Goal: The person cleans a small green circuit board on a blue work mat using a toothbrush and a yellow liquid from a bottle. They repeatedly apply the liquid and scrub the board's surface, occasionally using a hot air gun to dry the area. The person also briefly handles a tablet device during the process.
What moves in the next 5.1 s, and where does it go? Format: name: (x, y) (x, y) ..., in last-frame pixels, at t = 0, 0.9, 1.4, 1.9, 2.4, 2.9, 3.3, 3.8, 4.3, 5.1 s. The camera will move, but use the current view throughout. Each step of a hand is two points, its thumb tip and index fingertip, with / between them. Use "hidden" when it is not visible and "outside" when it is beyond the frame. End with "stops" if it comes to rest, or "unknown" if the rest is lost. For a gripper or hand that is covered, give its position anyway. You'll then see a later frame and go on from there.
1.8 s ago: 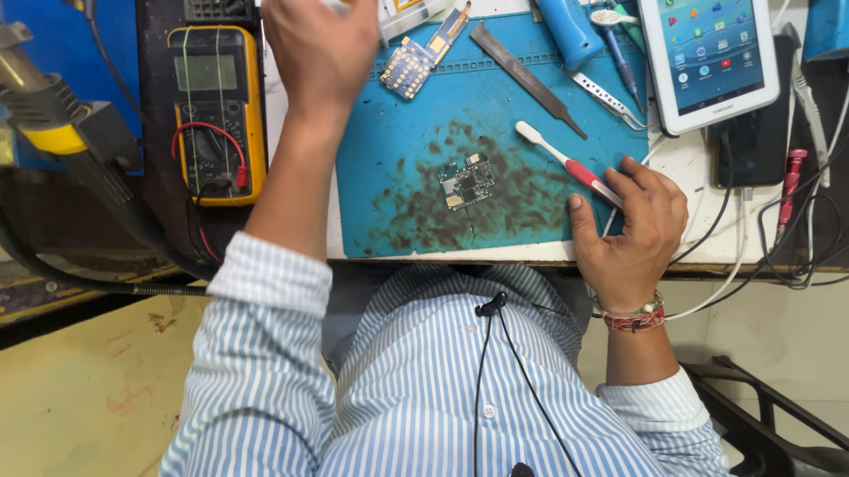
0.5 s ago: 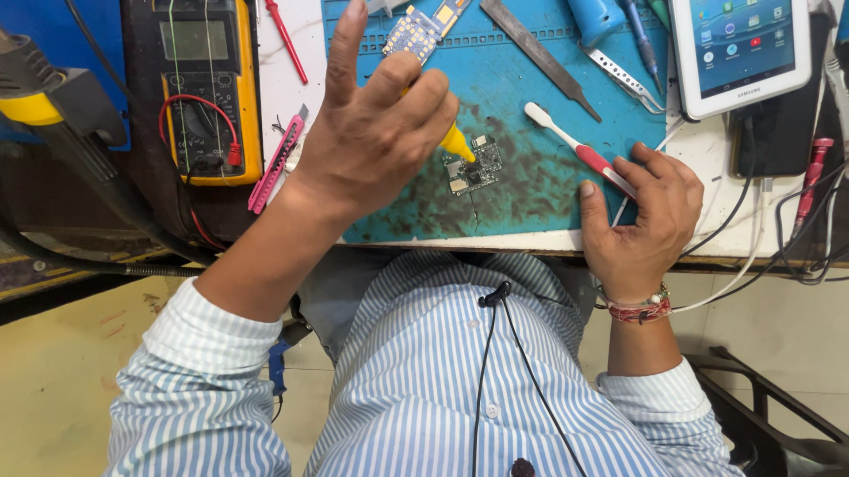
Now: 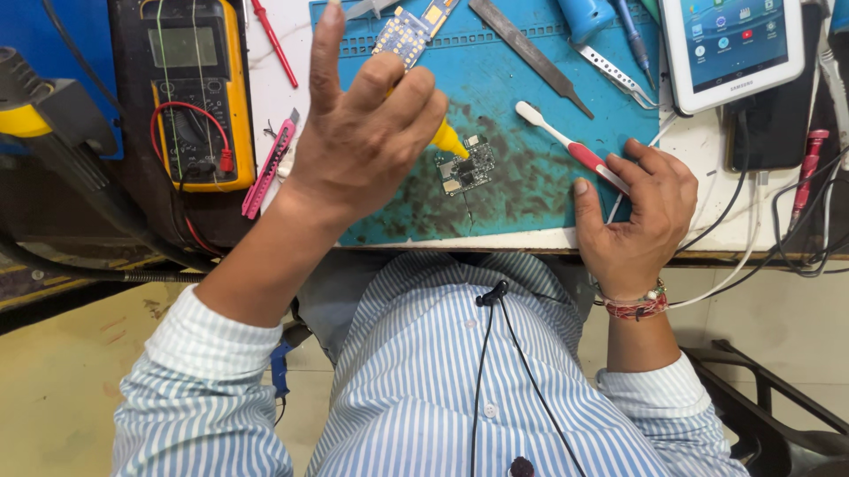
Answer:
red and white toothbrush: (574, 148) (558, 143) (505, 187) (495, 185) (476, 199) (512, 175) (512, 191) (494, 196) (517, 164) (512, 217)
small green circuit board: (466, 167) (466, 167) (483, 191) (482, 193) (488, 179) (488, 193) (486, 192) (489, 176) (491, 191) (495, 185)
right hand: (579, 184)/(610, 166) (568, 168)/(572, 141) (515, 206)/(510, 189) (519, 212)/(502, 193) (513, 205)/(495, 183) (529, 205)/(511, 185) (536, 218)/(516, 196) (527, 205)/(513, 185) (527, 189)/(514, 171) (543, 226)/(527, 213)

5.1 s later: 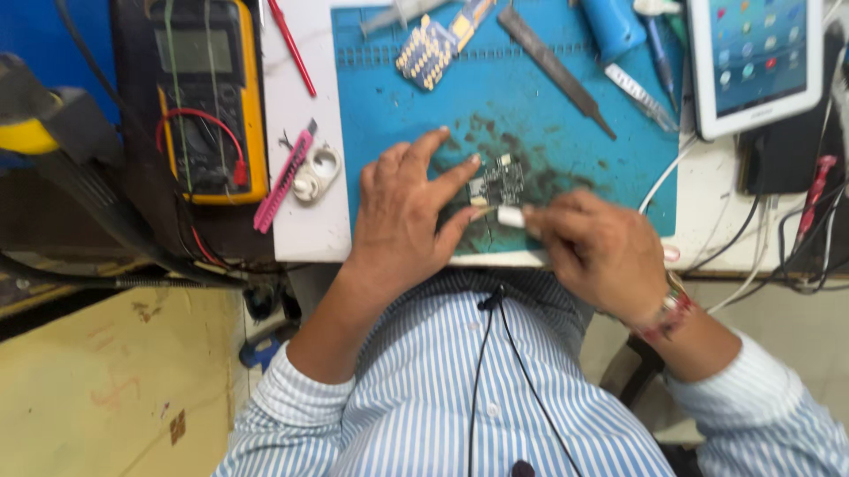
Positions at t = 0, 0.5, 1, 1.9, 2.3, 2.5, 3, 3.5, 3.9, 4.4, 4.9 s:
red and white toothbrush: (516, 216) (519, 183) (491, 203) (518, 176) (506, 190) (505, 193) (511, 184) (493, 193) (483, 195) (497, 179) (500, 194)
left hand: (477, 216)/(475, 162) (484, 212)/(487, 159) (477, 210)/(493, 159) stops
right hand: (547, 226)/(532, 213) (535, 191)/(533, 175) (510, 198)/(521, 191) (522, 190)/(529, 185) (520, 194)/(521, 190) (520, 198)/(522, 192) (514, 204)/(524, 195) (509, 194)/(517, 186) (497, 196)/(506, 191) (502, 196)/(508, 189) (516, 195)/(519, 189)

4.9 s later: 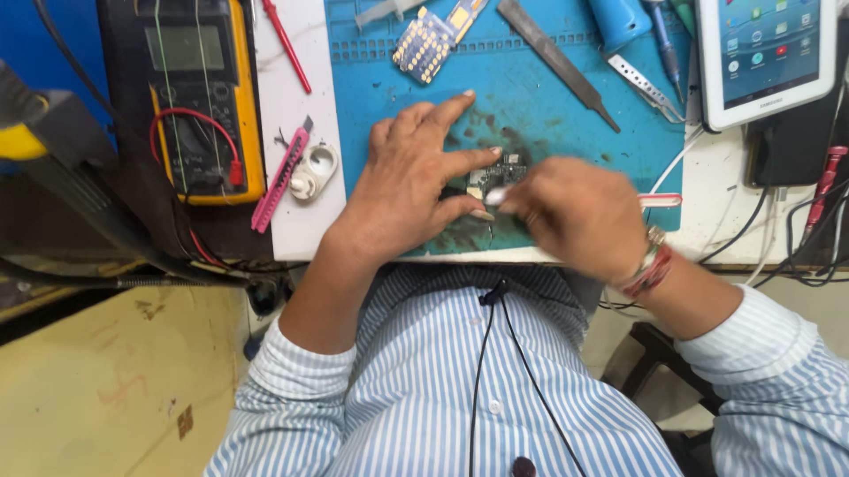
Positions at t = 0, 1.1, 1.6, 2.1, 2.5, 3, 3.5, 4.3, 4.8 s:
red and white toothbrush: (499, 197) (520, 179) (500, 219) (549, 188) (536, 196) (528, 189) (523, 184) (513, 195) (515, 211)
left hand: (480, 219)/(493, 159) (481, 221)/(497, 167) (476, 221)/(495, 164) (513, 219)/(460, 158) (502, 226)/(494, 153) (502, 218)/(489, 162) (503, 219)/(489, 162) (502, 215)/(489, 157) (506, 231)/(493, 160)
right hand: (514, 199)/(518, 193) (522, 203)/(531, 197) (515, 227)/(523, 217) (551, 191)/(566, 187) (540, 202)/(551, 195) (533, 198)/(543, 191) (528, 198)/(537, 193) (529, 197)/(536, 192) (530, 206)/(541, 205)

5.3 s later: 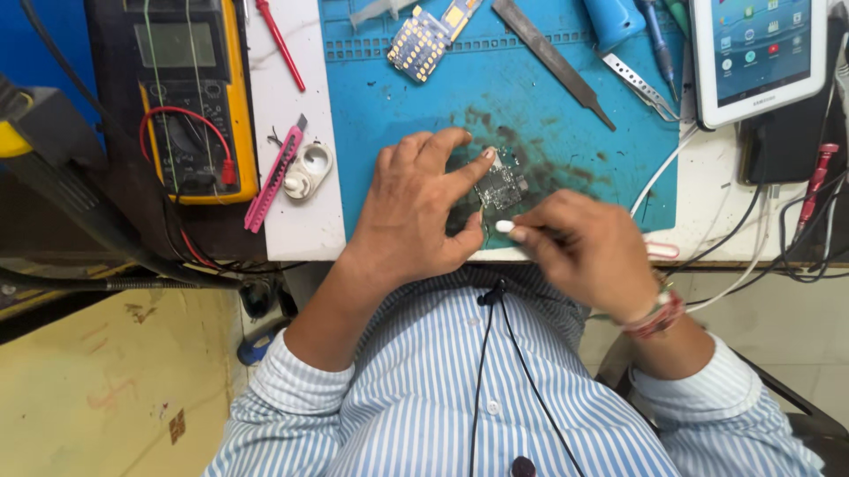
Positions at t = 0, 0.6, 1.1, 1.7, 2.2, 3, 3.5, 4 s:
red and white toothbrush: (508, 228) (510, 208) (509, 199) (509, 199) (543, 217) (531, 194) (511, 175) (509, 176)
left hand: (477, 220)/(489, 153) (476, 214)/(485, 150) (477, 212)/(485, 150) (478, 209)/(485, 151) (473, 212)/(486, 144) (499, 213)/(499, 179) stops
right hand: (524, 224)/(530, 217) (510, 211)/(523, 209) (510, 204)/(522, 204) (511, 200)/(521, 199) (544, 220)/(554, 214) (536, 201)/(543, 191) (518, 180)/(521, 172) (517, 177)/(518, 169)

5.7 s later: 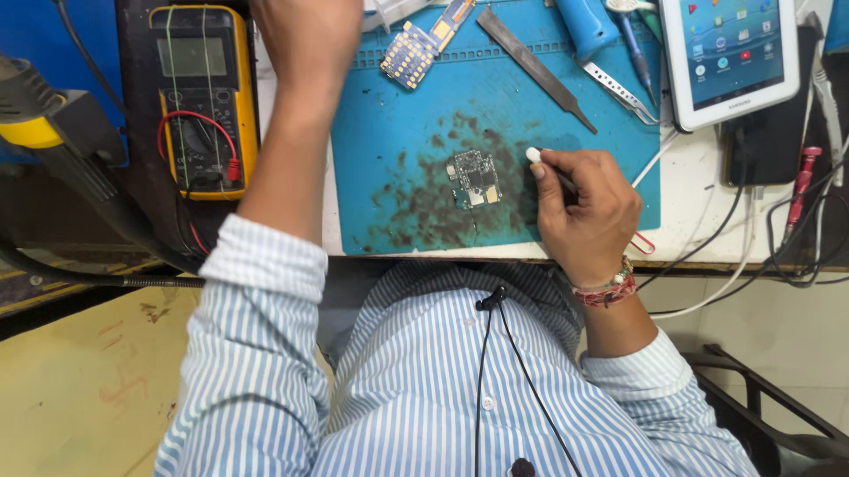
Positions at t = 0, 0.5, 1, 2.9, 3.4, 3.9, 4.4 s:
red and white toothbrush: (539, 158) (540, 155) (536, 158) (541, 154) (478, 146) (479, 144) (482, 153)
yellow squeeze bottle: hidden (423, 108) (442, 20) hidden hidden hidden hidden
right hand: (537, 162)/(548, 159) (540, 160)/(553, 155) (536, 164)/(546, 158) (539, 162)/(549, 156) (483, 160)/(489, 154) (488, 166)/(495, 165) (489, 172)/(496, 171)

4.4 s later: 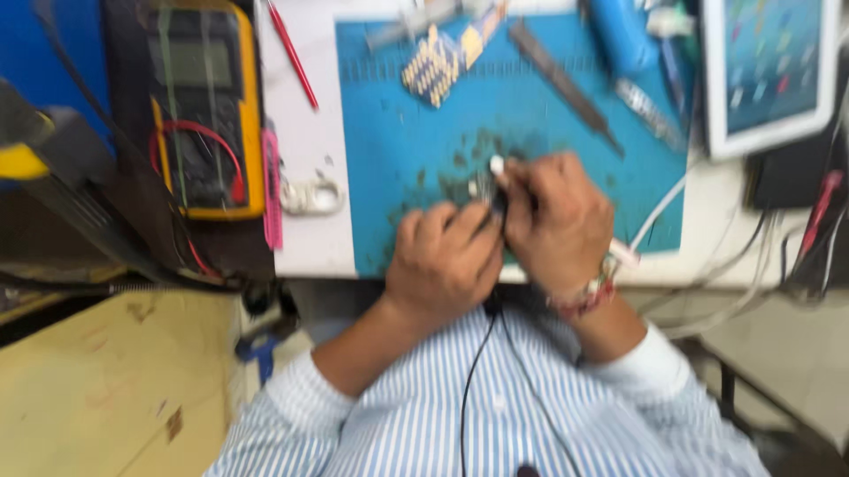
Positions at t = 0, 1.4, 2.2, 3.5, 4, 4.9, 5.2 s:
red and white toothbrush: (499, 166) (490, 177) (488, 181) (505, 157) (512, 155) (618, 149) hidden
small green circuit board: (484, 191) (484, 180) (485, 183) (488, 181) (493, 187) (514, 191) (523, 215)
white Samsung tablet: (772, 69) (772, 69) (772, 69) (772, 69) (772, 69) (784, 38) (723, 150)
left hand: (499, 236)/(495, 213) (496, 238)/(495, 212) (492, 232)/(494, 206) (492, 236)/(494, 209) (496, 233)/(496, 212) (512, 239)/(512, 193) (555, 224)/(611, 112)
right hand: (506, 186)/(514, 185) (498, 182)/(504, 180) (492, 183)/(500, 180) (510, 178)/(518, 177) (515, 169)/(521, 170) (720, 115)/outside (665, 216)/(825, 153)

